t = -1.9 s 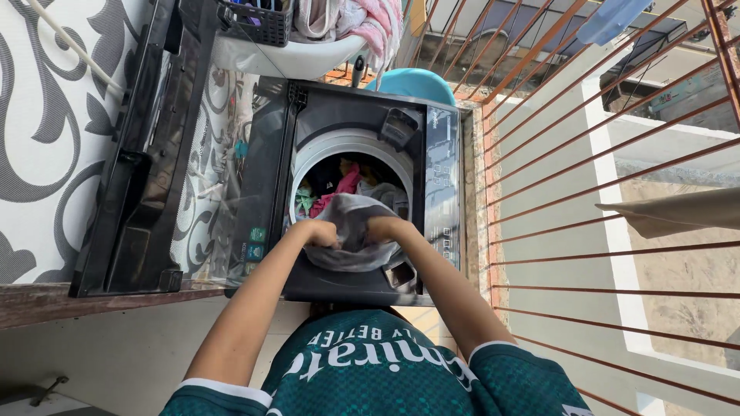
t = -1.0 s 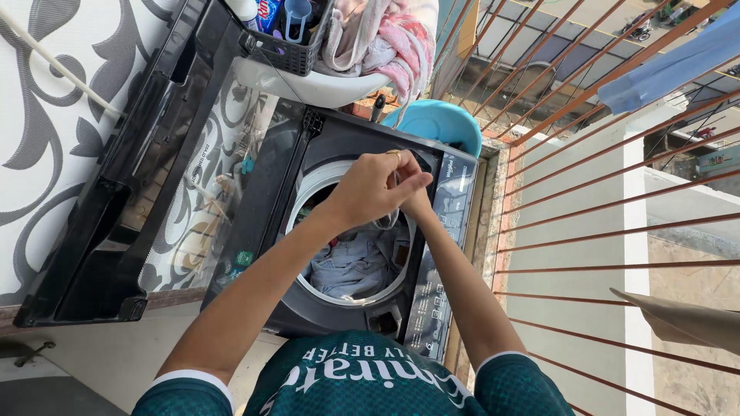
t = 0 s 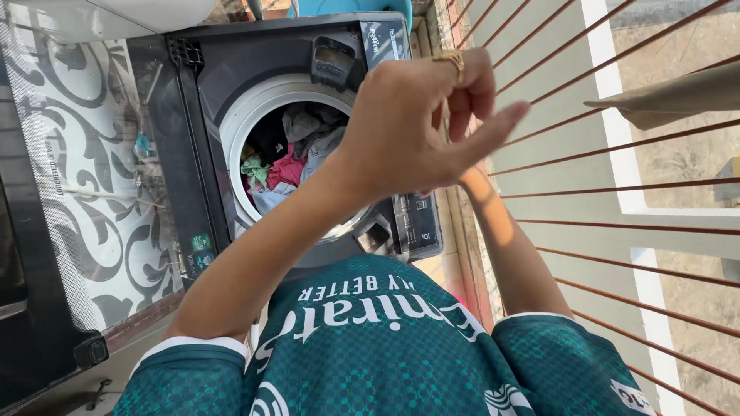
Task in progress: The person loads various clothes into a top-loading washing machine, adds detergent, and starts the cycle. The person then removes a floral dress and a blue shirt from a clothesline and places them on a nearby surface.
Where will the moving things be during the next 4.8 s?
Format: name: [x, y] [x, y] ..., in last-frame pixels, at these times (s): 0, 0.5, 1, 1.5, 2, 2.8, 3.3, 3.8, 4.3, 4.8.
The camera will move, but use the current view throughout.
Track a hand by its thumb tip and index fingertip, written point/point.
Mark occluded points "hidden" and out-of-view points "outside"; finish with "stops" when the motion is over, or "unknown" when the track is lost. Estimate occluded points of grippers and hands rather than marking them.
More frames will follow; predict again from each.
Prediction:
left hand: [491, 135]/[457, 135] [373, 148]/[368, 103] [371, 122]/[370, 99] [384, 133]/[378, 94] outside unknown
right hand: [420, 191]/[409, 132] [421, 200]/[422, 137] [415, 194]/[414, 129] [399, 175]/[406, 122] [77, 6]/outside unknown

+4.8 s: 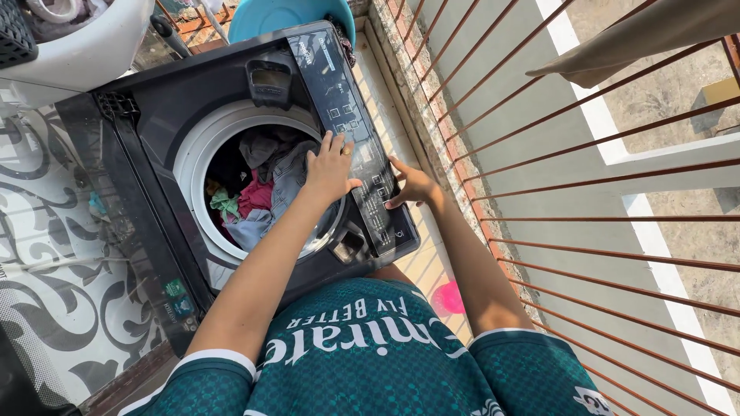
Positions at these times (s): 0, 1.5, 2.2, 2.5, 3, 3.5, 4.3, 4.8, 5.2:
left hand: [360, 186]/[348, 143] [392, 145]/[386, 140] [389, 145]/[384, 135] [370, 131]/[371, 111] [363, 123]/[363, 100] [365, 125]/[364, 95] [358, 98]/[358, 97] [356, 93]/[354, 93] [355, 92]/[354, 93]
right hand: [389, 207]/[391, 154] [396, 201]/[395, 136] [387, 182]/[388, 140] [370, 134]/[382, 109] [354, 125]/[378, 98] [351, 134]/[374, 113] stops

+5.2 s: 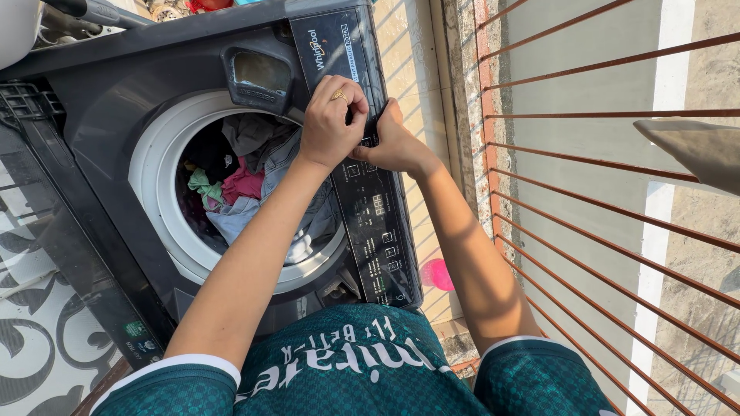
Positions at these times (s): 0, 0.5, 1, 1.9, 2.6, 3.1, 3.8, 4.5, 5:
left hand: [358, 103]/[356, 109] [360, 111]/[355, 110] [356, 122]/[346, 121] [362, 195]/[358, 199] [316, 238]/[322, 228] outside unknown
right hand: [346, 155]/[382, 113] [346, 152]/[381, 107] [345, 153]/[386, 95] [381, 226]/[396, 147] [357, 200]/[376, 158] [34, 151]/[51, 120] unknown

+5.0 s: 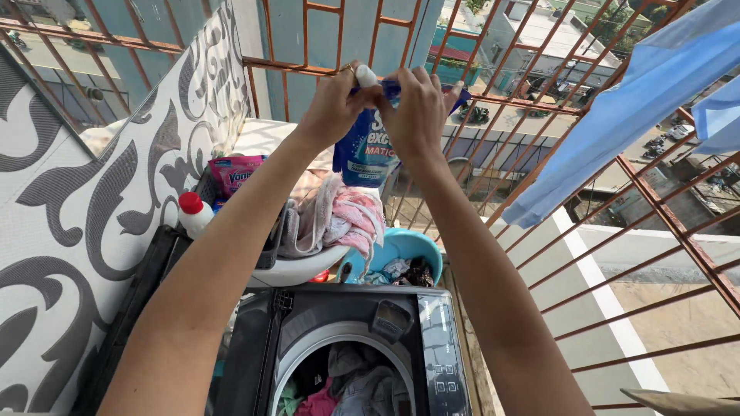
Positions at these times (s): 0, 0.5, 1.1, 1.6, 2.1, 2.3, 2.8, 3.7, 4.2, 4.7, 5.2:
blue Surf Excel detergent pouch: [379, 136] [404, 244] [402, 260] [402, 265] [378, 270] [372, 275] [390, 266] [473, 276] [472, 278] [484, 298] [471, 295]
white pouch cap: [365, 76] [376, 138] [385, 194] [352, 199] [286, 206] [288, 207] [356, 212] [417, 276] [417, 272] [408, 278] [408, 271]
left hand: [380, 84]/[370, 73] [406, 182]/[383, 182] [400, 198]/[385, 197] [365, 201]/[356, 196] [284, 206]/[282, 199] [291, 210]/[286, 204] [361, 216]/[353, 207] [421, 278]/[421, 257] [410, 261]/[418, 264] [402, 284]/[406, 280] [399, 288]/[406, 276]
right hand: [370, 104]/[393, 71] [399, 204]/[405, 193] [396, 223]/[400, 213] [393, 237]/[397, 226] [372, 246]/[377, 236] [366, 250]/[371, 239] [392, 243]/[396, 233] [476, 259]/[476, 251] [476, 256]/[475, 246] [485, 279]/[486, 267] [475, 275]/[475, 265]

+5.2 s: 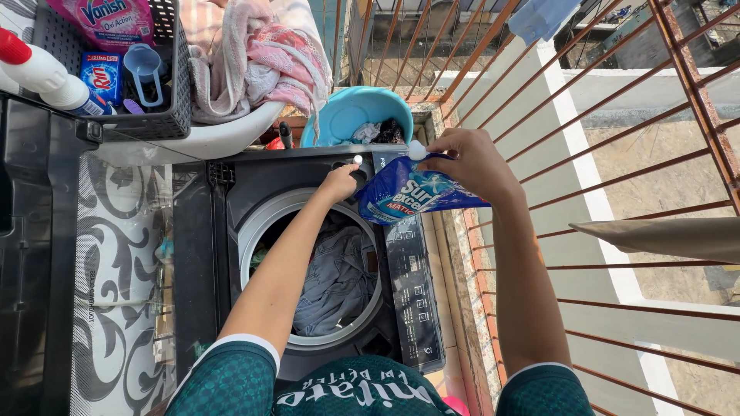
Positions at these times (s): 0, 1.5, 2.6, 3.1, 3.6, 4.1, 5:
blue Surf Excel detergent pouch: [414, 192] [372, 82] [368, 104] [401, 166] [441, 232] [441, 267] [416, 269]
light blue measuring scoop: [143, 68] [143, 68] [200, 40] [314, 147] [396, 182] [341, 255] [343, 264]
left hand: [349, 179]/[356, 165] [255, 117]/[263, 101] [204, 87]/[179, 80] [382, 174]/[373, 165] [412, 225]/[396, 205] [322, 249]/[327, 257] [323, 260]/[332, 268]
right hand: [420, 168]/[422, 155] [398, 126]/[374, 113] [403, 146]/[386, 130] [444, 206]/[429, 184] [445, 259]/[448, 232] [456, 270]/[462, 263] [424, 265]/[425, 257]

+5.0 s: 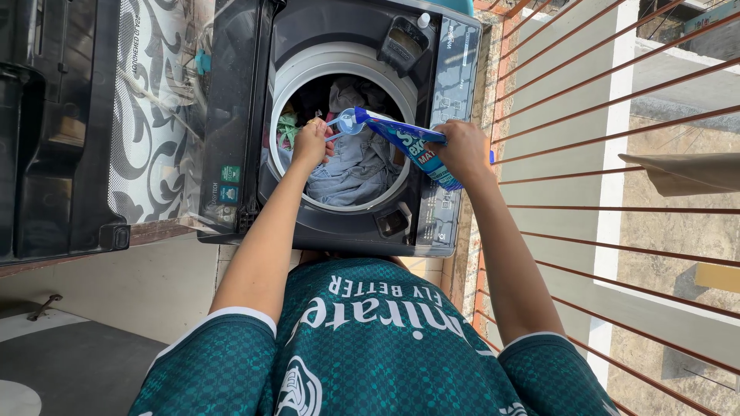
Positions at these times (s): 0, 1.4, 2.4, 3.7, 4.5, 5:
blue Surf Excel detergent pouch: [419, 148] [410, 144] [410, 142] [422, 143] [445, 126] [451, 116]
light blue measuring scoop: [346, 122] [351, 128] [352, 126] [355, 105] [362, 88] [354, 91]
left hand: [323, 122]/[330, 133] [327, 131]/[335, 141] [327, 131]/[335, 140] [326, 110]/[335, 120] [331, 97]/[342, 107] [331, 102]/[340, 109]
right hand: [428, 145]/[432, 137] [419, 145]/[421, 138] [420, 142]/[421, 137] [434, 145]/[441, 139] [462, 137]/[466, 128] [473, 126]/[474, 117]

